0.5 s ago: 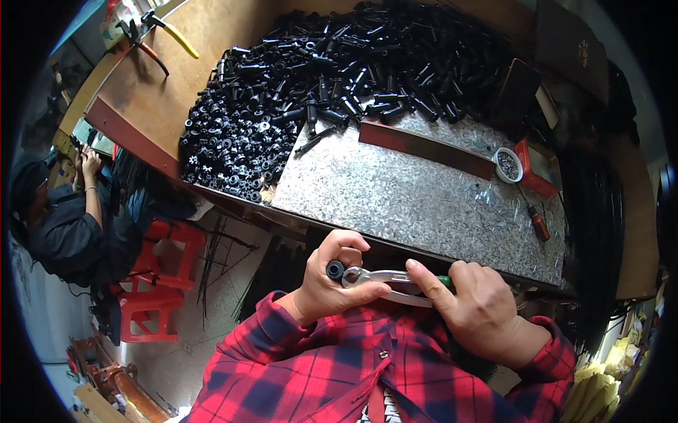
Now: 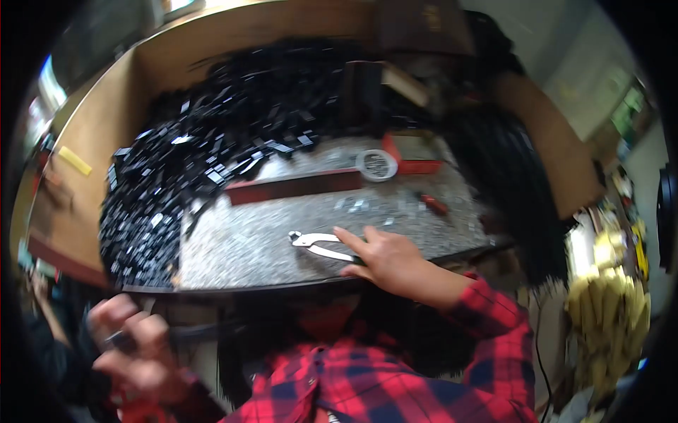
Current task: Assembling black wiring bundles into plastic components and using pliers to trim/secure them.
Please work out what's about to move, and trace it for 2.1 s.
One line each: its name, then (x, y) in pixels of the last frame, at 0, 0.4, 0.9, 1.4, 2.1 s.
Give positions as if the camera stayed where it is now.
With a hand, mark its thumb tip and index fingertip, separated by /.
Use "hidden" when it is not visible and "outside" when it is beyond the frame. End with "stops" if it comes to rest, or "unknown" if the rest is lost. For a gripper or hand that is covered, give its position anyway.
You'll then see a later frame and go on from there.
green-handled pliers: (337, 247) (372, 225) stops
right hand: (353, 272)/(343, 234) (487, 192)/(488, 190) (515, 206)/(520, 199) (518, 193)/(523, 196) (515, 198)/(524, 200)

